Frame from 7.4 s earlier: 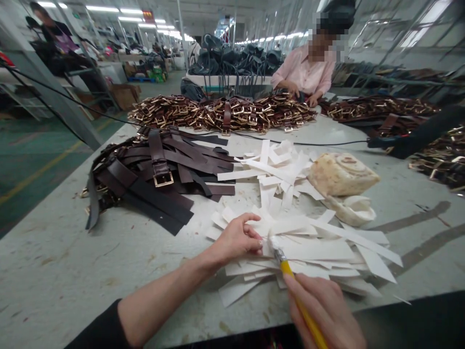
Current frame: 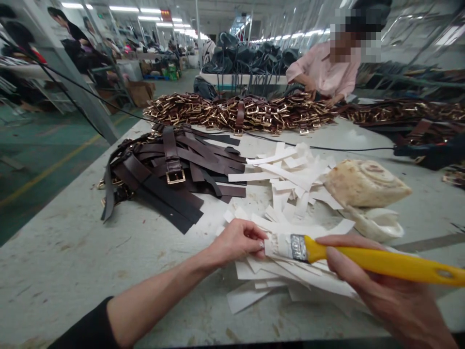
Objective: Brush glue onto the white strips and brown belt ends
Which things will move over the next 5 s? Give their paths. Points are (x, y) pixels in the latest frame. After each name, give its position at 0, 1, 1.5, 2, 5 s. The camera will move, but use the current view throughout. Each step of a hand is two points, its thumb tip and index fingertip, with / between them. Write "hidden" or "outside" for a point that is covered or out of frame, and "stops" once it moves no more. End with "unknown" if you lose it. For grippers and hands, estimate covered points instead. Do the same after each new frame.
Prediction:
yellow-handled glue brush: (360, 259) (369, 249) (381, 250) (394, 250) (414, 253)
white strip: (305, 260) (294, 249) (283, 169) (263, 177) hidden
left hand: (268, 248)/(268, 243) (263, 249)/(267, 234) (250, 174)/(248, 159) (260, 225)/(271, 224) (255, 234)/(250, 225)
right hand: (326, 249)/(318, 245) (338, 244)/(335, 247) unknown

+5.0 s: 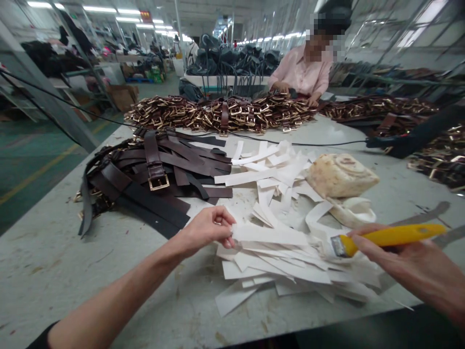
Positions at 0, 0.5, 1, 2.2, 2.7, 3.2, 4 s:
yellow-handled glue brush: (381, 238) (382, 239) (382, 240) (320, 230) (386, 252) (298, 225) (313, 217)
white strip: (270, 236) (270, 181) (270, 181) hidden hidden hidden hidden
white strip: hidden hidden (287, 243) (259, 179) (268, 182) stops
white strip: hidden hidden hidden hidden (285, 229) (282, 242) (264, 222)
left hand: (238, 234)/(234, 225) (273, 211)/(265, 206) (251, 230)/(252, 224) (214, 172)/(213, 165) (256, 211)/(258, 211) (252, 229)/(251, 226) (235, 215)/(235, 209)

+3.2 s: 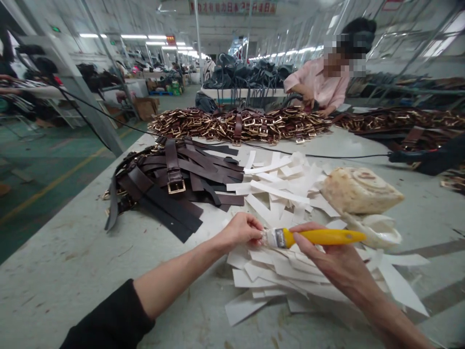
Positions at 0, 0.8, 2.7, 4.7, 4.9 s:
yellow-handled glue brush: (312, 237) (328, 231) (406, 261) (346, 237) (393, 244)
white strip: (294, 254) (277, 231) hidden hidden hidden
white strip: hidden hidden hidden (287, 227) (282, 247)
left hand: (263, 238)/(263, 234) (247, 222)/(248, 216) (267, 227)/(269, 225) (250, 204)/(252, 203) (251, 214)/(248, 214)
right hand: (298, 236)/(294, 237) (315, 230)/(315, 238) (383, 256)/(378, 250) (336, 237)/(338, 247) (363, 240)/(356, 239)

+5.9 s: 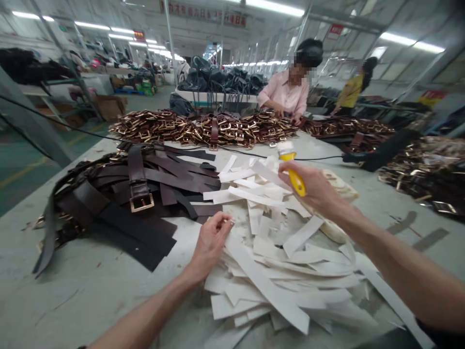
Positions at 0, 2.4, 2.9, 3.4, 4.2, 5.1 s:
yellow-handled glue brush: (292, 171) (325, 314) (309, 331) (315, 333) (309, 302) (327, 297)
white strip: hidden (279, 305) (266, 305) (268, 287) (274, 299) (279, 298)
left hand: (233, 222)/(232, 224) (242, 296)/(250, 297) (236, 292)/(238, 294) (236, 289)/(234, 283) (233, 293)/(230, 285) (234, 290)/(230, 286)
right hand: (283, 182)/(282, 182) (310, 306)/(302, 287) (306, 329)/(299, 302) outside/(310, 325) (287, 295)/(285, 291) (298, 298)/(296, 289)

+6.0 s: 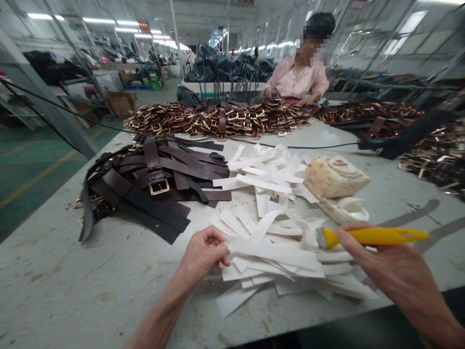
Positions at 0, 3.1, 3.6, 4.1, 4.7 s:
yellow-handled glue brush: (367, 237) hidden hidden (333, 270) (313, 263)
white strip: hidden (267, 252) (282, 254) (280, 271) (269, 263)
left hand: (231, 249)/(225, 246) (243, 259)/(246, 263) (246, 252)/(250, 252) (245, 258)/(246, 237) (236, 255)/(237, 236)

